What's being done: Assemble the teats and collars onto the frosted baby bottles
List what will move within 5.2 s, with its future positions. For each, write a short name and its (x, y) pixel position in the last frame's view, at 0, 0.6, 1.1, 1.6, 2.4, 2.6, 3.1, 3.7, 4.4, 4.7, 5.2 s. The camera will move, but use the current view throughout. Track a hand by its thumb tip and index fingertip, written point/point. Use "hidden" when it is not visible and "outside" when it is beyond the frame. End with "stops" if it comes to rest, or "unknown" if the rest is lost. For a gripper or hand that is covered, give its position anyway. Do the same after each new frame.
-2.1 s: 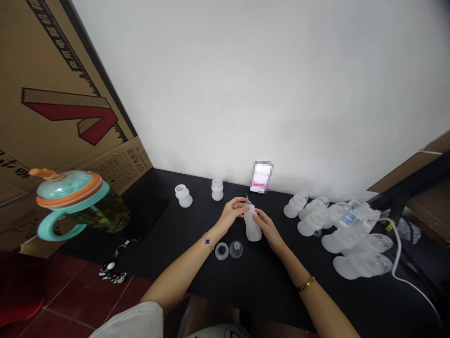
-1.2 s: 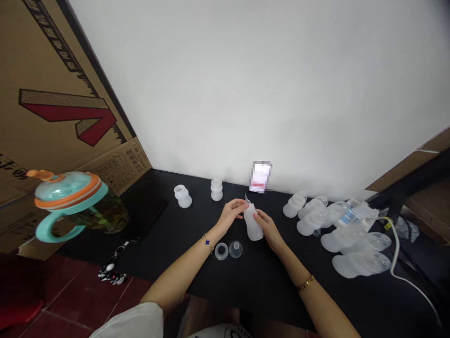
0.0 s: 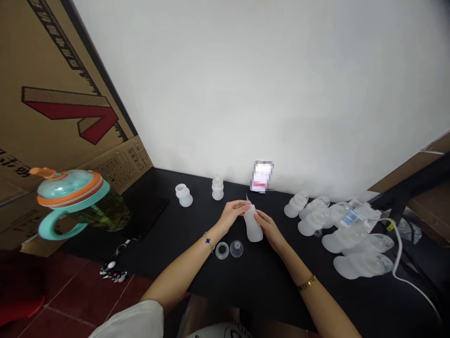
frosted baby bottle with teat: (253, 223) (253, 224) (253, 224) (253, 224) (252, 220) (251, 220) (251, 219) (244, 210) (242, 209) (241, 209) (244, 216)
clear dome bottle cap: (236, 249) (236, 249) (236, 249) (236, 249) (236, 249) (236, 249) (236, 249) (236, 249) (234, 250) (255, 220) (269, 214)
left hand: (250, 205)/(251, 204) (251, 205)/(253, 203) (251, 206)/(252, 203) (251, 206)/(253, 203) (248, 201)/(250, 200) (247, 200)/(250, 199) (250, 204)/(252, 199) (240, 195)/(243, 193) (238, 194)/(241, 193) (238, 194)/(240, 192) (245, 200)/(248, 198)
right hand: (255, 213)/(248, 210) (255, 213)/(249, 210) (256, 213)/(249, 209) (256, 213)/(249, 209) (255, 212)/(248, 208) (255, 213)/(248, 208) (254, 213)/(249, 209) (238, 249)/(238, 234) (232, 262)/(228, 245) (255, 219)/(250, 217) (271, 206)/(266, 205)

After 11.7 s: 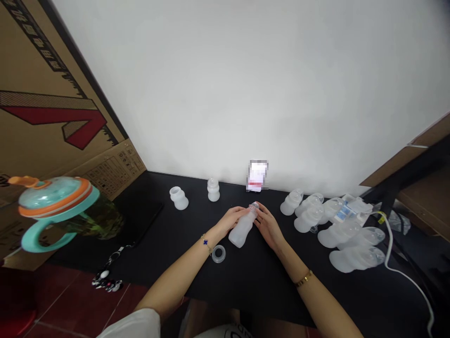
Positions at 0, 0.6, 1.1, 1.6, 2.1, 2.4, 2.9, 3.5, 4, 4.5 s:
right hand: (257, 209)/(256, 203) (256, 210)/(256, 202) (252, 217)/(255, 200) stops

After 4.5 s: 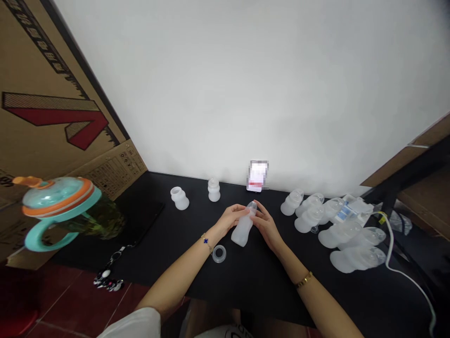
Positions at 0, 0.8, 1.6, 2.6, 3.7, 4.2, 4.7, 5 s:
frosted baby bottle with teat: (243, 228) (250, 229) (256, 233) (252, 225) (255, 215) (258, 211) (258, 210) (259, 206)
left hand: (249, 210)/(248, 210) (250, 209)/(249, 204) (252, 212)/(253, 201) (249, 205)/(253, 206) (246, 209)/(244, 227) (246, 208)/(243, 231) (245, 208)/(243, 231) (247, 205)/(246, 228)
right hand: (252, 215)/(253, 201) (256, 211)/(256, 202) (258, 211)/(255, 202) (259, 209)/(253, 205) (254, 215)/(248, 222) (252, 216)/(249, 229) (254, 213)/(250, 230) (256, 209)/(251, 227)

